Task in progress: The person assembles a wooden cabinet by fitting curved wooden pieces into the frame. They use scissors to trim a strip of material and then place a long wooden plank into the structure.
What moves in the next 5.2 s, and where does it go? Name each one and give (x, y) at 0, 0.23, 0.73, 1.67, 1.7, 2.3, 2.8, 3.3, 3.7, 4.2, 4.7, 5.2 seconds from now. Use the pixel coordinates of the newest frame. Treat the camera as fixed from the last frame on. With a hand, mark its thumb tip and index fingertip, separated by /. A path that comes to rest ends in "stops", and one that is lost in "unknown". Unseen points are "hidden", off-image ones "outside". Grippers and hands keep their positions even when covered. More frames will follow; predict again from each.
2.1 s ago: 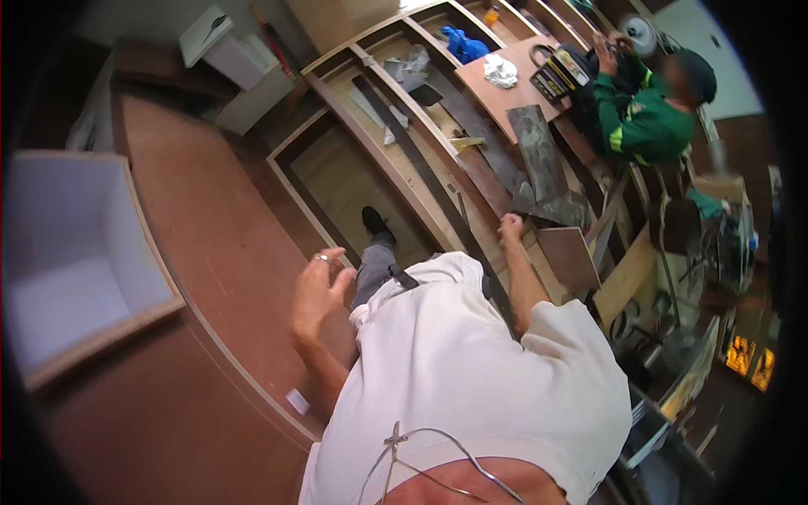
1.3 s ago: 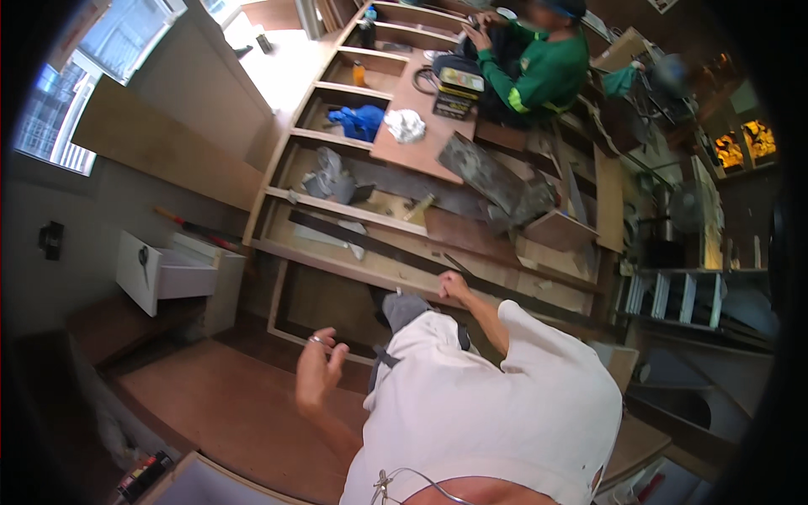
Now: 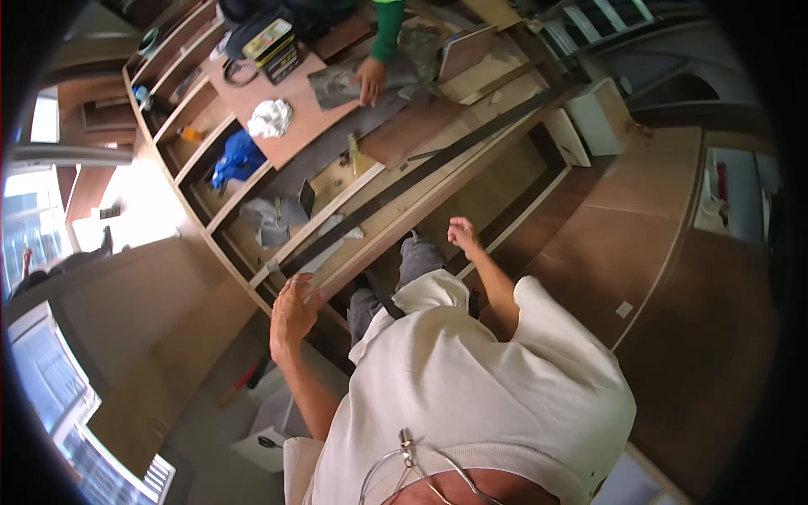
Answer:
left hand: (319, 295)/(308, 277) (277, 300)/(267, 284) (309, 352)/(302, 348) (307, 290)/(304, 284) (305, 286)/(302, 280) (321, 321)/(321, 316) (324, 326)/(323, 322) (322, 319)/(319, 314) (310, 298)/(306, 289) (313, 298)/(305, 291) (323, 324)/(322, 317) (318, 313)/(316, 306)
right hand: (449, 229)/(449, 222) (448, 264)/(448, 259) (435, 246)/(435, 240) (453, 240)/(451, 233) (452, 241)/(450, 234) (439, 241)/(436, 235) (411, 241)/(409, 234) (423, 256)/(422, 249) (423, 257)/(423, 250) (427, 257)/(428, 250) (417, 248)/(415, 241) (421, 247)/(419, 241)

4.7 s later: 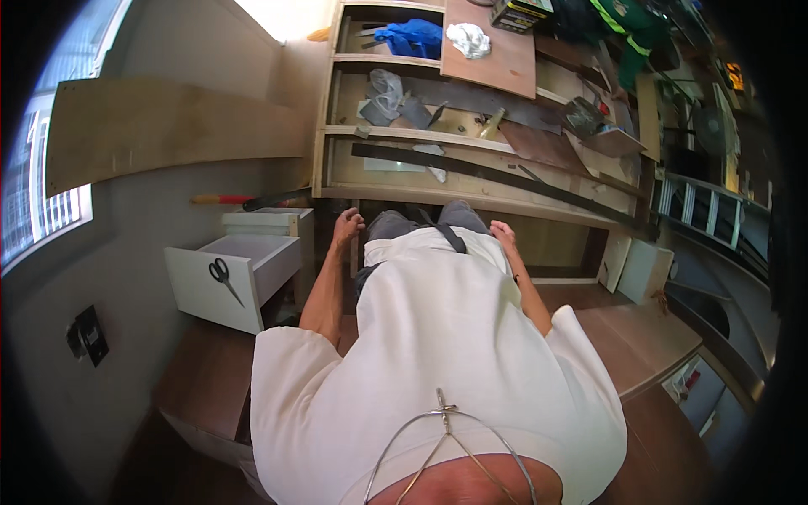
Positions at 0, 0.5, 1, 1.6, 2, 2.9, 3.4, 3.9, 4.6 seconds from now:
brown wood-grain laminate strip: hidden hidden hidden (528, 109) (528, 109) (549, 99) (525, 102) (498, 113) (507, 118)
left hand: (358, 215)/(358, 209) (370, 201)/(369, 195) (376, 199)/(375, 194) (384, 207)/(385, 204) (390, 199)/(390, 197) (476, 164)/(475, 155) (475, 162)/(469, 156) (434, 185)/(431, 174) (360, 135)/(366, 132)
right hand: (490, 225)/(490, 219) (494, 226)/(494, 221) (496, 285)/(495, 281) (490, 283)/(491, 281) (514, 212)/(515, 209) (529, 142)/(529, 140) (502, 138)/(496, 138) stops

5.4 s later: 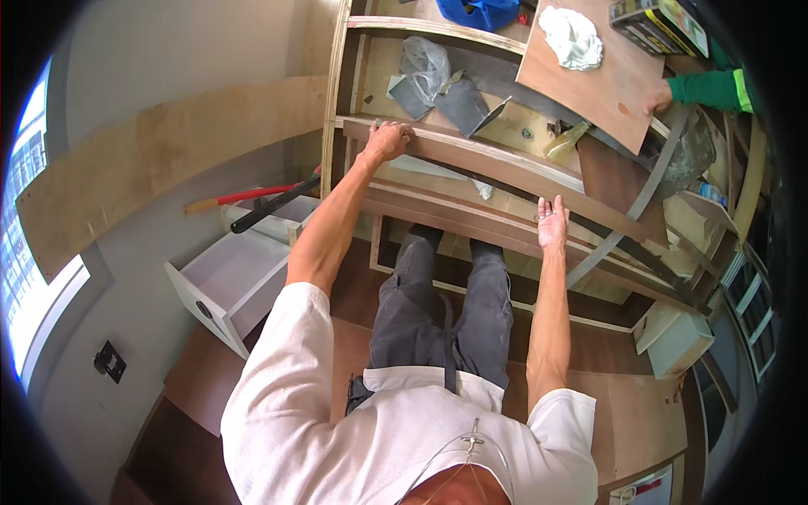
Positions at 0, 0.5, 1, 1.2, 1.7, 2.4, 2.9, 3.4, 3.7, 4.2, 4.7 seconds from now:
brown wood-grain laminate strip: (505, 174) (513, 167) (503, 147) (501, 145) (519, 148) (527, 151) (531, 154) (516, 148) (517, 148) (520, 156) (481, 164)
left hand: (406, 138)/(409, 134) (392, 138)/(396, 132) (395, 134)/(396, 122) (394, 136)/(397, 122) (449, 154)/(456, 144) (493, 168)/(502, 149) (492, 170)/(500, 152) (491, 169)/(501, 153) (491, 168)/(502, 152) (497, 182)/(508, 163) (516, 234)/(535, 210)
right hand: (558, 197)/(560, 197) (542, 191)/(545, 192) (539, 182)/(543, 183) (539, 182)/(542, 182) (536, 179)/(537, 182) (533, 177)/(535, 179) (532, 179)/(534, 178) (534, 179)/(537, 179) (534, 178)/(539, 179) (521, 200)/(523, 190) (429, 178)/(429, 172)

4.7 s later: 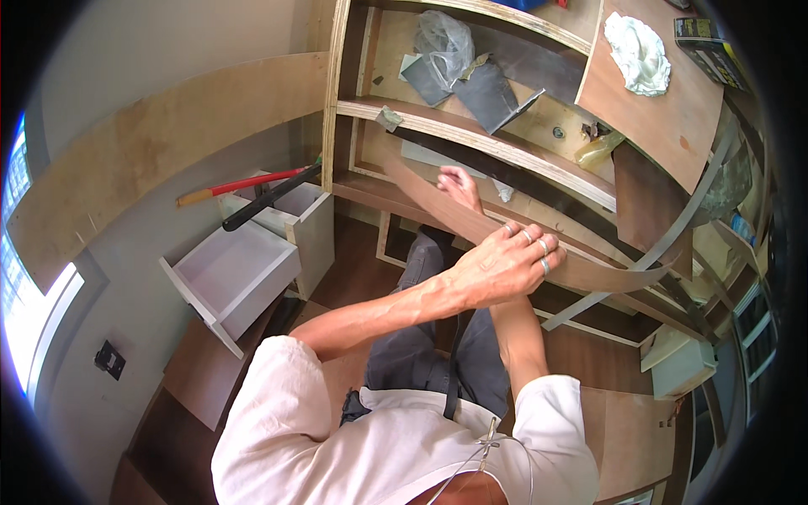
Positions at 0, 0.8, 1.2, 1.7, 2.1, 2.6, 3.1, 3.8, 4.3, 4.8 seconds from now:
brown wood-grain laminate strip: (505, 242) (448, 253) (439, 258) (413, 275) (398, 260) (385, 251) (370, 236) (418, 269) (559, 349) (518, 434)
small grey-green sandpaper scrap: (389, 119) (414, 138) (409, 159) (403, 181) (386, 163) (369, 168) (360, 155) hidden hidden hidden
left hand: (534, 272)/(562, 249) (466, 284)/(493, 249) (466, 293)/(491, 257) (454, 310)/(476, 277) (439, 289)/(458, 255) (429, 288)/(446, 241) (411, 269)/(425, 223) (418, 293)/(431, 258) (461, 386)/(485, 357) (500, 423)/(535, 404)
right hand: (442, 176)/(442, 168) (423, 154)/(422, 155) (479, 117)/(479, 118) (419, 188)/(420, 186) (399, 170)/(401, 168) (385, 170)/(388, 170) (373, 157)/(374, 158) (460, 229)/(464, 218) (536, 353)/(541, 344) (518, 434)/(552, 453)

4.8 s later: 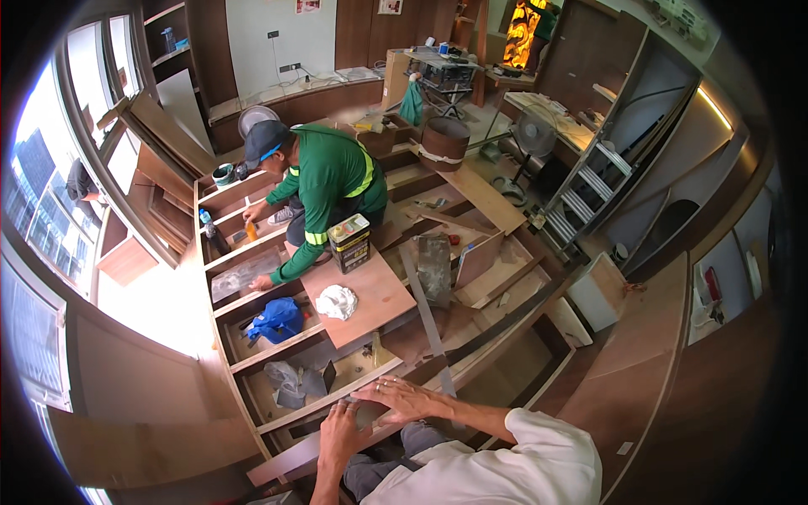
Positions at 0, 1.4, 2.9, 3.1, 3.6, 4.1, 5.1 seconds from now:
brown wood-grain laminate strip: (372, 419) (356, 415) (348, 430) (344, 426) (339, 425) (341, 417) (332, 400)
left hand: (369, 427)/(356, 405) (279, 437)/(281, 437) (295, 444)/(293, 446) (293, 440)/(291, 442) (287, 438)/(286, 441) (291, 436)/(296, 437) (281, 431)/(285, 433)
right hand: (377, 421)/(356, 395) (395, 413)/(383, 395) (398, 422)/(388, 403) (396, 420)/(384, 401) (387, 417)/(373, 402) (388, 405)/(373, 390) (358, 390)/(345, 379)

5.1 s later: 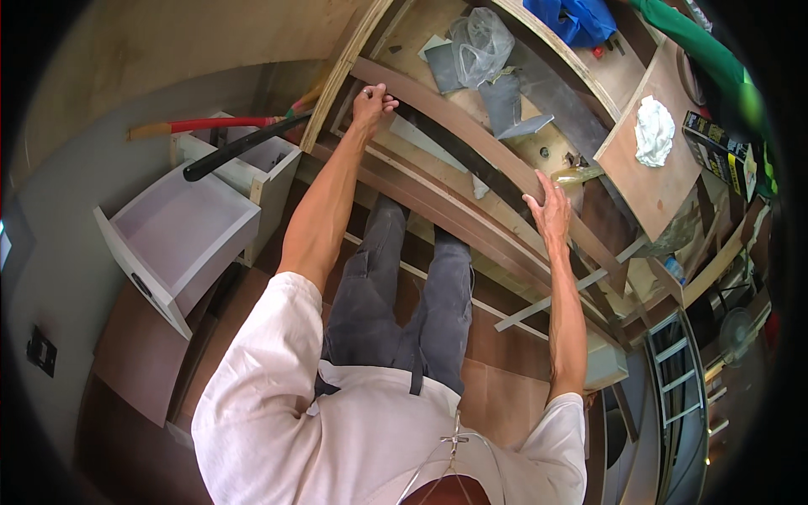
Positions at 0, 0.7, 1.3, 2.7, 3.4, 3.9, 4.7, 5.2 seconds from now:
brown wood-grain laminate strip: (495, 154) (493, 151) (509, 163) (510, 187) (519, 303) (536, 358) (490, 467) (479, 480)
black-handled scissors: (144, 288) (144, 288) (144, 288) (144, 288) (144, 288) (144, 288) (164, 261) outside
left hand: (383, 84)/(384, 91) (373, 83)/(372, 89) (364, 83)/(363, 90) (476, 161)/(485, 142) (547, 306)/(538, 285) (562, 369)/(578, 349) (464, 452)/(466, 442) (480, 490)/(482, 477)
right hand: (530, 198)/(541, 172) (524, 193)/(534, 167) (522, 185)/(531, 171) (531, 203)/(536, 201) (558, 312)/(565, 298) (181, 386)/(161, 381) (164, 245)/(160, 237) outside

